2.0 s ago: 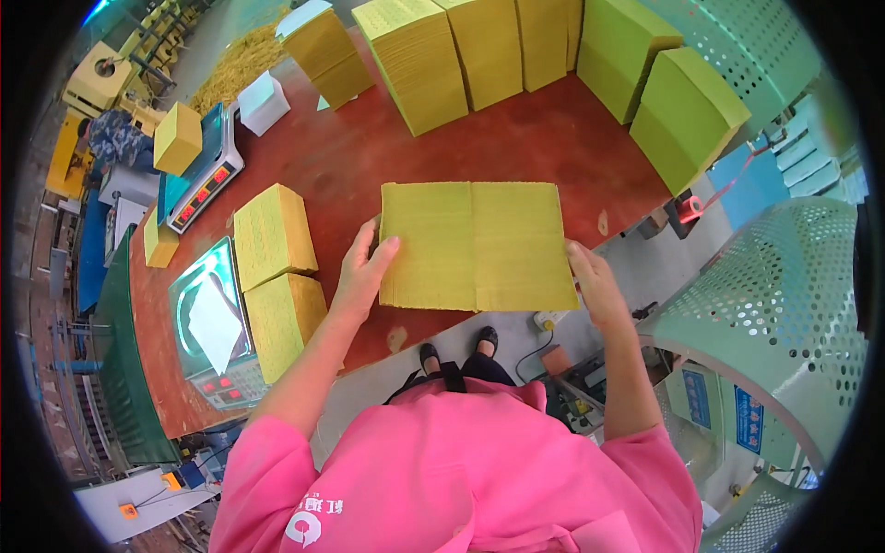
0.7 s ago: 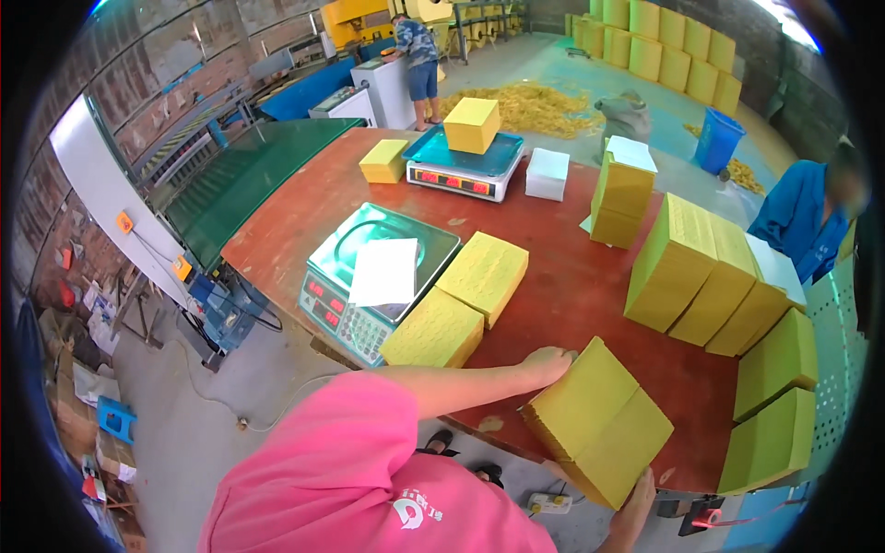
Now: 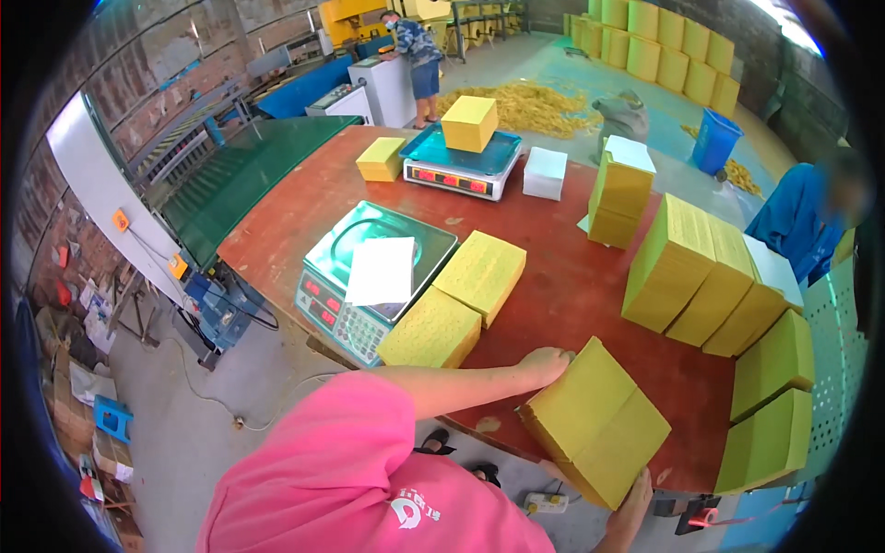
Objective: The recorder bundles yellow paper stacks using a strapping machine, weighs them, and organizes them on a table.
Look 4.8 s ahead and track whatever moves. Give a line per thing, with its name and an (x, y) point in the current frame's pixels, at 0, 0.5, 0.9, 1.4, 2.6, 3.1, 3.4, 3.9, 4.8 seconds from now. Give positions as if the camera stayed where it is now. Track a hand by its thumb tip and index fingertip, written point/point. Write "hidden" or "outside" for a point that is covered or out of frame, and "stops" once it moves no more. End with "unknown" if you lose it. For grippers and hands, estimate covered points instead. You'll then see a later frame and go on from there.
yellow paper stack: (597, 422) (596, 418) (601, 422) (597, 419) (599, 421) (599, 423) (577, 447) (464, 546) outside
left hand: (564, 364)/(562, 366) (571, 359)/(572, 366) (567, 361)/(570, 366) (568, 360)/(566, 367) (568, 362)/(570, 367) (567, 359)/(570, 368) (546, 385)/(548, 394) (494, 478)/(494, 489) outside
right hand: (647, 472)/(630, 465) (644, 472)/(629, 464) (644, 472)/(639, 462) (645, 469)/(636, 461) (642, 476)/(639, 465) (641, 471)/(634, 461) (623, 497)/(612, 483) outside outside

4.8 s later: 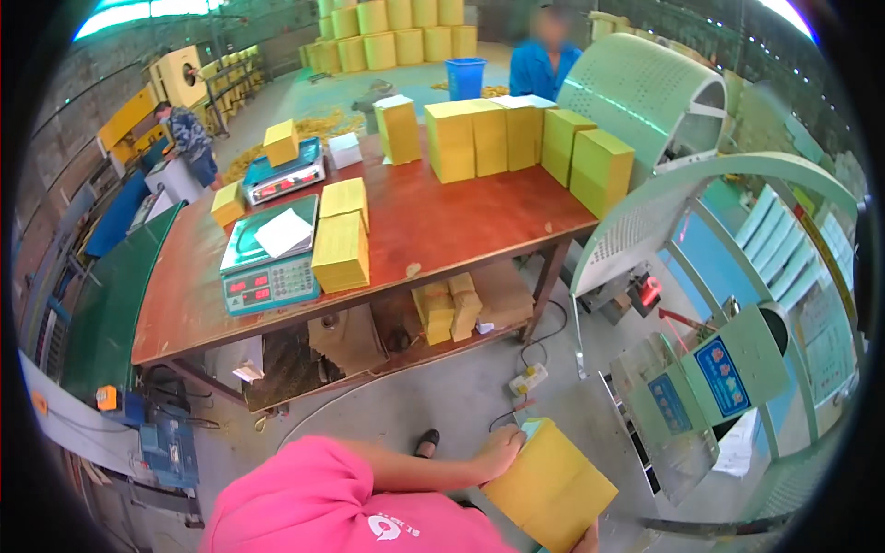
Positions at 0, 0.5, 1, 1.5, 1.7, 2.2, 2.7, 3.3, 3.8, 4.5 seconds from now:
yellow paper stack: (550, 487) (543, 443) (578, 473) (584, 487) (588, 490) (640, 490) (669, 497) (662, 502) (647, 492) (624, 494)
left hand: (522, 434)/(522, 438) (512, 403)/(513, 404) (548, 441)/(548, 436) (557, 441)/(556, 450) (573, 443)/(568, 451) (603, 461)/(612, 451) (630, 463)/(640, 454) (623, 465)/(631, 463) (627, 454)/(634, 443) (618, 438)/(600, 450)
right hand: (596, 513)/(580, 503) (579, 465)/(562, 460) (591, 461)/(578, 451) (623, 507)/(614, 500) (626, 513)/(617, 503) (649, 529)/(658, 518) (680, 534)/(704, 524) (646, 457)/(671, 440) (629, 548)/(647, 540) (650, 531)/(648, 525)

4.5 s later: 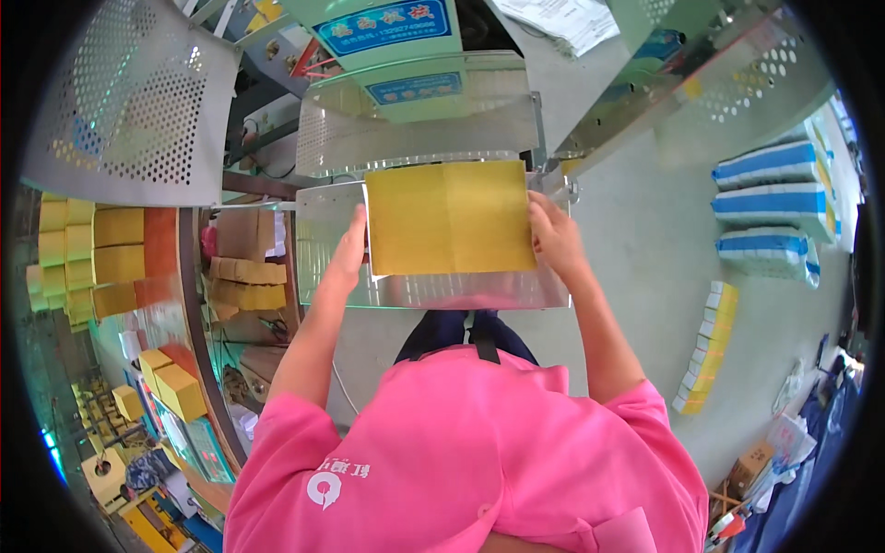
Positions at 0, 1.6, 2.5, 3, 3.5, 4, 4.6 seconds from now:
left hand: (361, 207)/(384, 220) (376, 201)/(384, 206) (374, 209)/(376, 211) (355, 210)/(353, 213) (368, 214)/(363, 212) (378, 211)/(373, 216) (373, 209)/(380, 210)

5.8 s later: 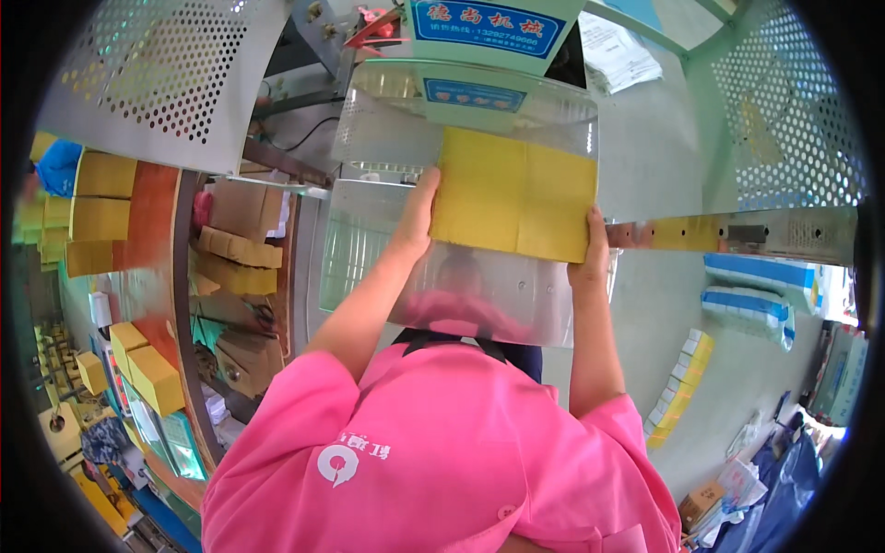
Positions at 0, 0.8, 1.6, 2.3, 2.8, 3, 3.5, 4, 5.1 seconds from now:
yellow paper stack: (514, 194) (552, 183) (535, 199) (466, 288) (458, 288) (447, 290) (476, 291) (482, 312) (598, 481)
left hand: (436, 166)/(457, 157) (483, 160)/(483, 153) (500, 158)/(486, 152) (409, 247)/(414, 233) (388, 279)/(399, 281) (380, 284)/(387, 278) (414, 249)/(405, 227) (423, 269)/(447, 253) (539, 365)/(547, 371)
right hand: (596, 209)/(581, 195) (604, 204)/(588, 186) (602, 191)/(587, 180) (542, 236)/(523, 216) (537, 233)/(522, 225) (541, 233)/(535, 232) (545, 207)/(521, 201) (547, 257)/(533, 236) (577, 441)/(575, 420)

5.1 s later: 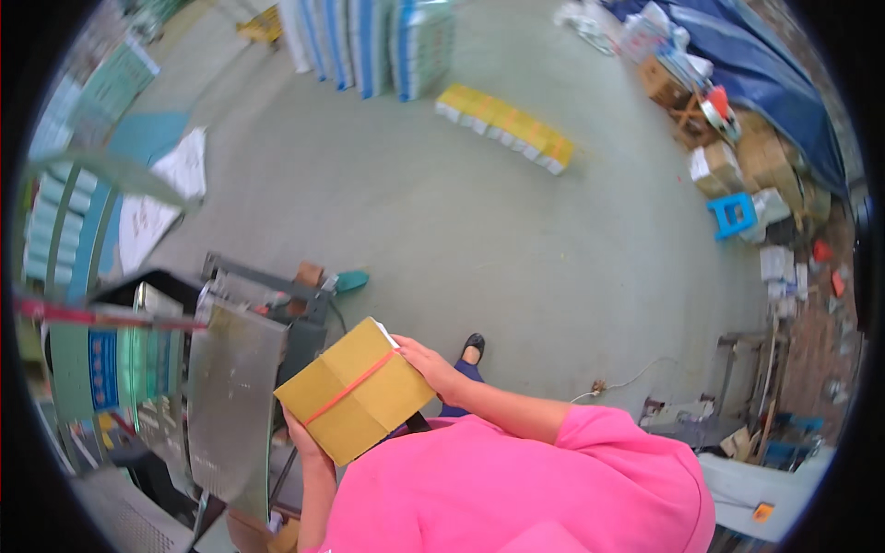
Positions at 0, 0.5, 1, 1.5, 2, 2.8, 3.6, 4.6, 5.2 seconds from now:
yellow paper stack: (355, 390) (599, 238) (616, 118) (598, 64) (506, 28) (454, 71) (465, 68) hidden hidden
left hand: (282, 399)/(306, 383) (482, 225)/(503, 232) (532, 121)/(542, 138) (527, 95)/(538, 106) (484, 72)/(477, 85) (451, 96)/(446, 106) (527, 199)/(531, 205) (547, 241)/(546, 238) (504, 401)/(503, 392)
right hand: (399, 351)/(387, 341) (584, 270)/(568, 261) (611, 175)/(596, 173) (594, 107)/(582, 112) (522, 66)/(517, 74) (469, 85)/(466, 88) (519, 113)/(512, 121) (450, 202)/(447, 208) (396, 386)/(396, 387)

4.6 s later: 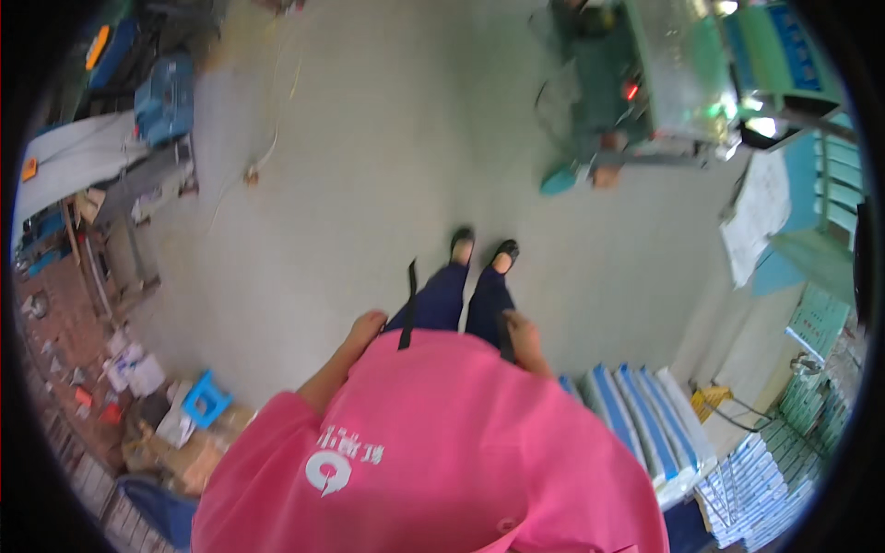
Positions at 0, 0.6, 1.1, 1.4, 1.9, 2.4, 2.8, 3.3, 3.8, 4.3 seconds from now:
left hand: (383, 319)/(383, 319) (353, 127)/(358, 135) outside unknown
right hand: (505, 320)/(504, 312) (494, 97)/(491, 95) outside outside unknown

